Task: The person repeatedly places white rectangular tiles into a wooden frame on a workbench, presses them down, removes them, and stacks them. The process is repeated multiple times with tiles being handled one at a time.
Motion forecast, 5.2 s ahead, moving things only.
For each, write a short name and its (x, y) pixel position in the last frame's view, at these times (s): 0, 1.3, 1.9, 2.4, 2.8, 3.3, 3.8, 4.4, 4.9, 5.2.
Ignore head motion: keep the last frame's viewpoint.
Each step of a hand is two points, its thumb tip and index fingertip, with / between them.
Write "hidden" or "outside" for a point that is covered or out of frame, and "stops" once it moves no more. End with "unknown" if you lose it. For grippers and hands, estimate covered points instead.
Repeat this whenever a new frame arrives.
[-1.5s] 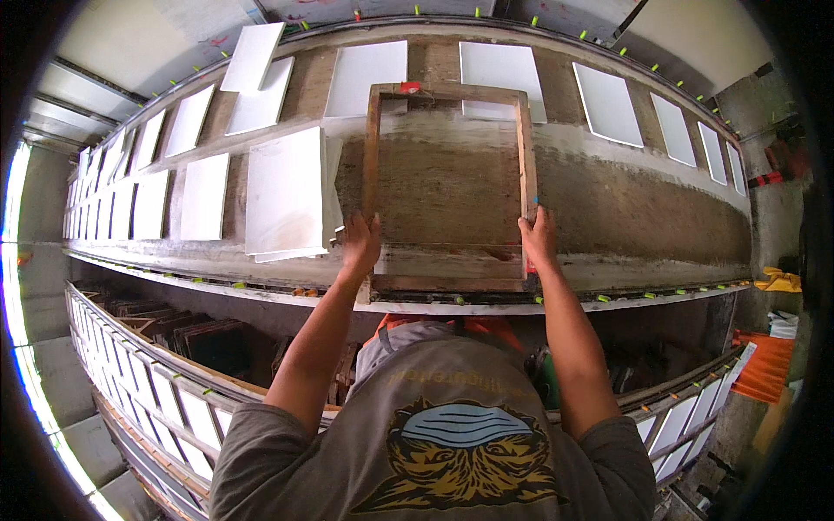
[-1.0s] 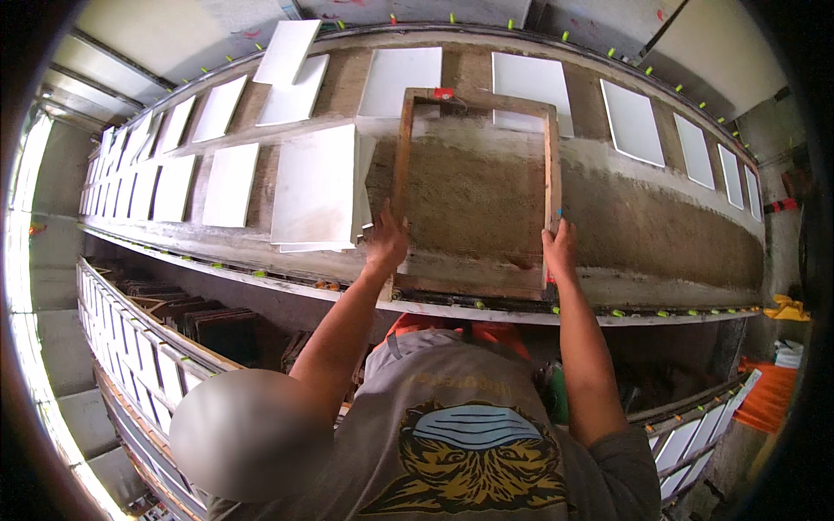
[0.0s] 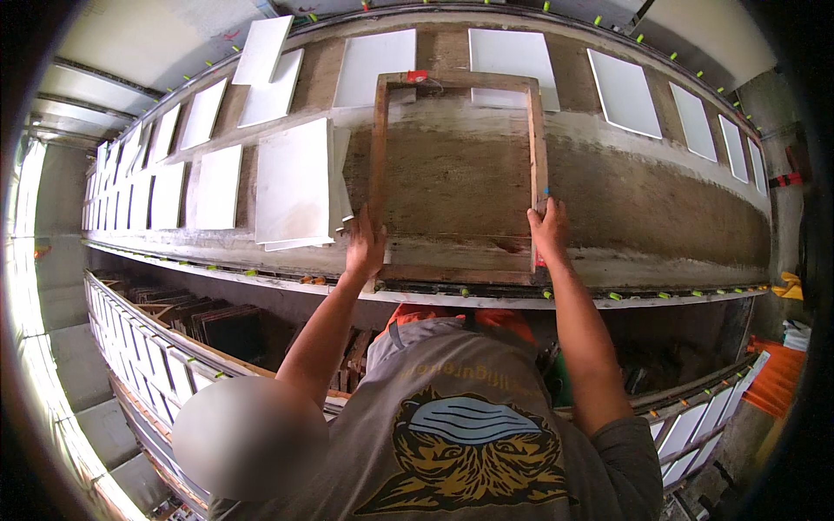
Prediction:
white tile: (292, 182) (297, 188) (295, 187) (299, 186) (294, 184) (298, 180) (388, 109) (449, 166) (450, 171) (446, 175)
left hand: (383, 231)/(363, 207) (406, 242)/(399, 222) (404, 239)/(398, 219) (412, 241)/(407, 224) (408, 236)/(400, 213) (407, 232)/(399, 207) (398, 223)/(377, 201) (393, 219)/(375, 202) stops
right hand: (529, 211)/(550, 197) (326, 215)/(353, 215) (318, 222)/(349, 190) (336, 221)/(357, 189) (332, 233)/(336, 188) (337, 200)/(350, 183) (447, 151)/(452, 141) (499, 193)/(510, 184) (498, 200)/(504, 192) (495, 205)/(502, 196)

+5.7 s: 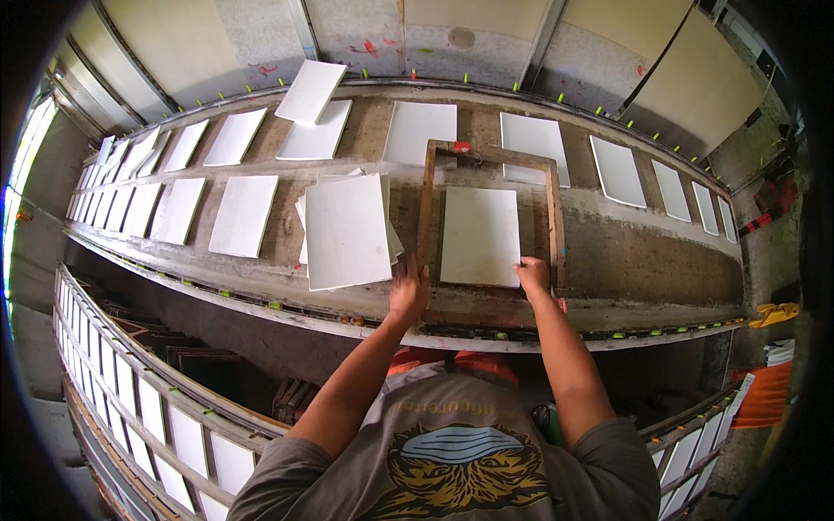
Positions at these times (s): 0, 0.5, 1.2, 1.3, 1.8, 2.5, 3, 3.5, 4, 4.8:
left hand: (426, 271)/(410, 255) (425, 272)/(410, 254) (426, 271)/(410, 255) (425, 272)/(410, 255) (425, 278)/(408, 259) (422, 284)/(408, 265) (421, 282)/(406, 264) (423, 282)/(407, 264) (421, 282)/(406, 263) (419, 275)/(407, 273)
right hand: (515, 266)/(518, 260) (513, 266)/(517, 260) (512, 263)/(520, 255) (508, 257)/(520, 248) (457, 261)/(458, 235) (448, 230)/(454, 207) (464, 252)/(469, 225) (476, 244)/(487, 217) (477, 245)/(490, 218) (546, 261)/(565, 249)

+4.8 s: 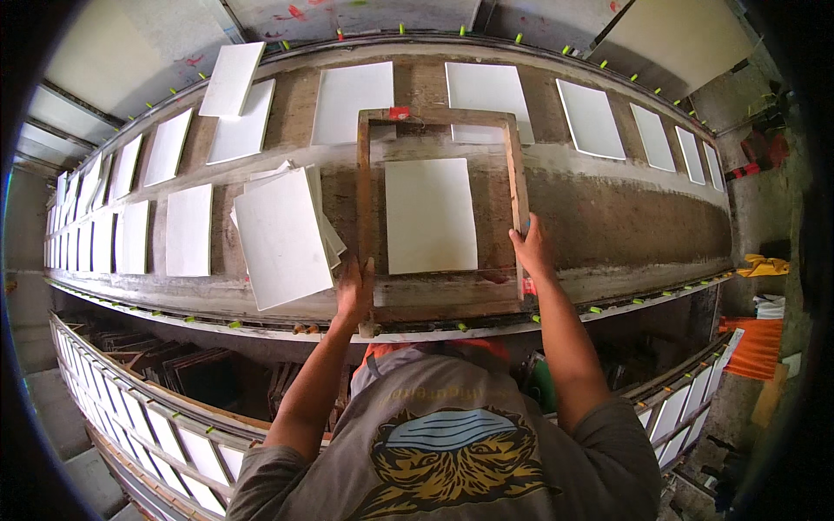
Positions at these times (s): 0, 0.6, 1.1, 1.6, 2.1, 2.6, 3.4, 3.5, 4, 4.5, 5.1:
wooden frame: (443, 208) (462, 191) (536, 196) (552, 205) (557, 207) (558, 212) (562, 210) (565, 211) (567, 201) stops
white tile: (283, 238) (283, 238) (283, 238) (283, 238) (283, 238) (283, 238) (283, 238) (283, 238) (283, 238) (281, 241) (341, 167)
left hand: (370, 264)/(358, 261) (384, 246)/(364, 233) (484, 243)/(460, 230) (507, 255)/(485, 242) (509, 256)/(489, 242) (508, 258)/(487, 245) (511, 259)/(488, 246) (513, 258)/(490, 245) (475, 243)/(456, 232) (284, 285)/(260, 291) (275, 274)/(263, 284)
right hand: (510, 229)/(532, 212) (542, 204)/(557, 187) (595, 213)/(607, 198) (605, 223)/(614, 209) (606, 225)/(616, 211) (606, 226)/(615, 212) (605, 229)/(615, 215) (606, 228)/(617, 214) (526, 226)/(539, 201) (327, 270)/(344, 252) (395, 196)/(393, 197)

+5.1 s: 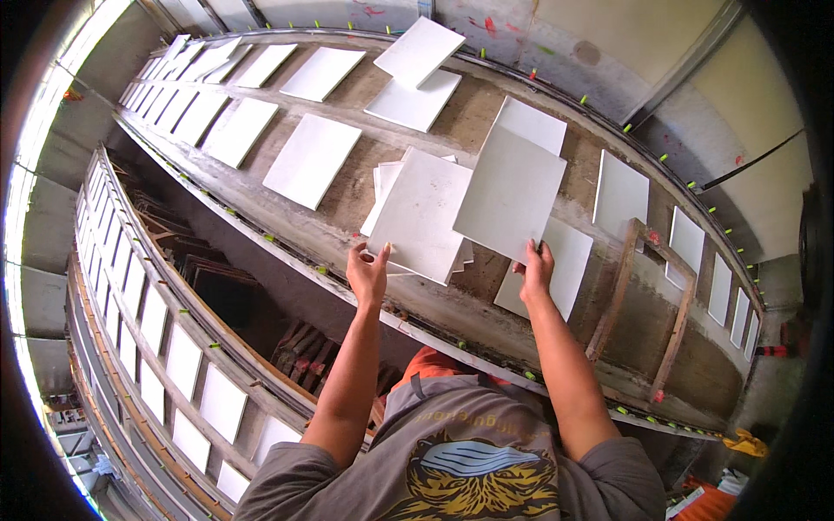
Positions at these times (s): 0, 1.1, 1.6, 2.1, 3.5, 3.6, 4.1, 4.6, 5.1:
white tile: (509, 193) (488, 227) (532, 256) (534, 238) (550, 248) stops
white tile: (420, 215) (420, 215) (424, 217) (493, 213) (521, 241) (521, 241) (521, 241) hidden hidden
white tile with brown stains: hidden hidden hidden (420, 215) (466, 179) (500, 182) (637, 258) (646, 304) (629, 311)
off-white tile: hidden hidden hidden hidden (424, 197) (431, 199) (522, 232) (538, 237) (538, 237)
left hand: (387, 247)/(366, 248) (428, 261)/(426, 255) (394, 248)/(365, 242) (469, 269)/(459, 262) (409, 235)/(385, 233) (407, 232)/(387, 228) (490, 247)/(473, 240) (583, 311)/(574, 293) (597, 322)/(595, 301)
right hand: (529, 240)/(525, 240) (542, 269)/(552, 262) (555, 265)/(551, 267) (547, 265)/(547, 258) (499, 217)/(498, 224) (534, 220)/(529, 218) (648, 298)/(646, 293) (653, 329)/(650, 325) (642, 326)/(641, 324)

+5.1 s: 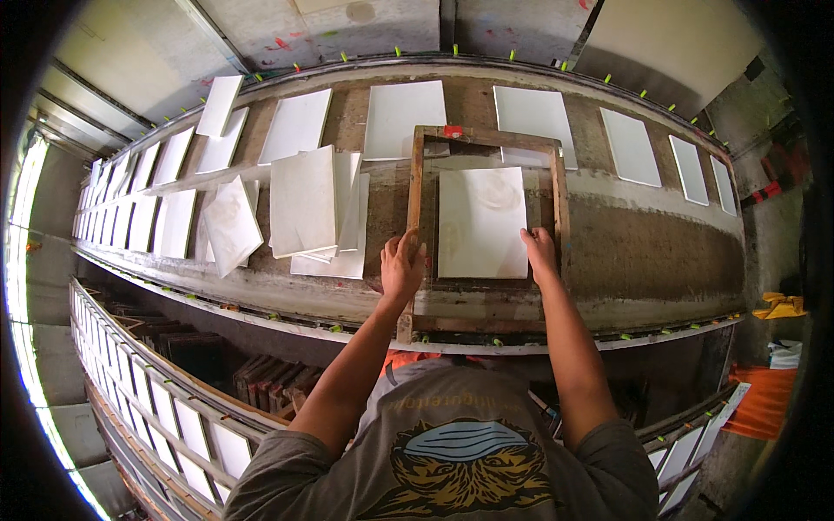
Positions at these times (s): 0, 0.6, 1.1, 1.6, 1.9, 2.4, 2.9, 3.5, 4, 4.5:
left hand: (424, 251)/(411, 230) (438, 260)/(428, 241) (437, 260)/(427, 243) (438, 260)/(428, 243) (437, 259)/(428, 237) (446, 266)/(444, 240) (468, 288)/(462, 243) (469, 289)/(456, 246) (466, 289)/(454, 246) (469, 286)/(458, 237)
right hand: (522, 232)/(530, 231) (517, 235)/(525, 230) (514, 236)/(522, 231) (513, 239)/(522, 235) (511, 240)/(521, 235) (510, 245)/(519, 226) (480, 247)/(485, 215) (464, 230)/(458, 206) (464, 234)/(468, 205) (482, 249)/(493, 218)

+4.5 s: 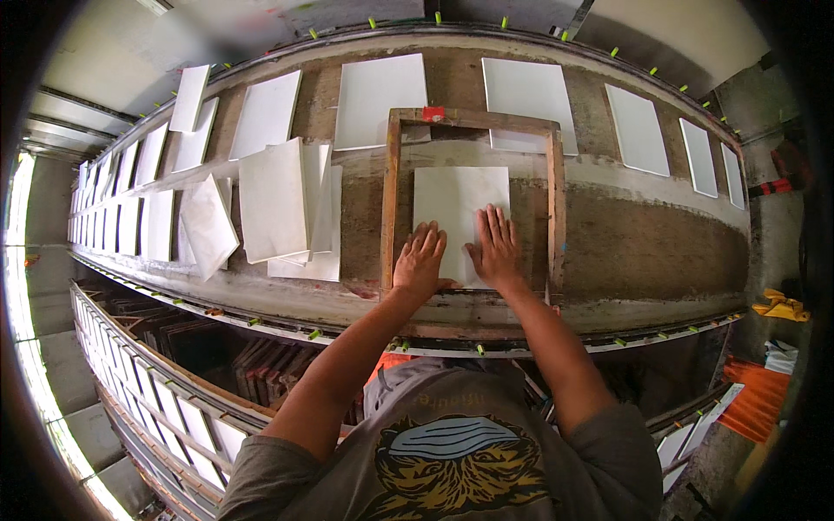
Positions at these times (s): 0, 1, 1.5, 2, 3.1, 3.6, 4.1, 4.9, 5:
wooden frame: (473, 215) (473, 215) (473, 215) (477, 220) (574, 217) (584, 228) (592, 228) stops
left hand: (454, 283)/(442, 230) (454, 282)/(444, 233) (440, 273)/(427, 232) (400, 256)/(381, 258) (517, 253)/(492, 255) (534, 261)/(511, 261) (541, 261)/(520, 268) (542, 268)/(527, 267) (542, 269)/(527, 267)
right hand: (468, 242)/(481, 208) (471, 199)/(487, 168) (484, 264)/(491, 233) (548, 264)/(571, 252) (635, 257)/(647, 245) (639, 267)/(650, 256) (645, 262)/(656, 250) (645, 267)/(654, 259) (645, 267)/(656, 258)

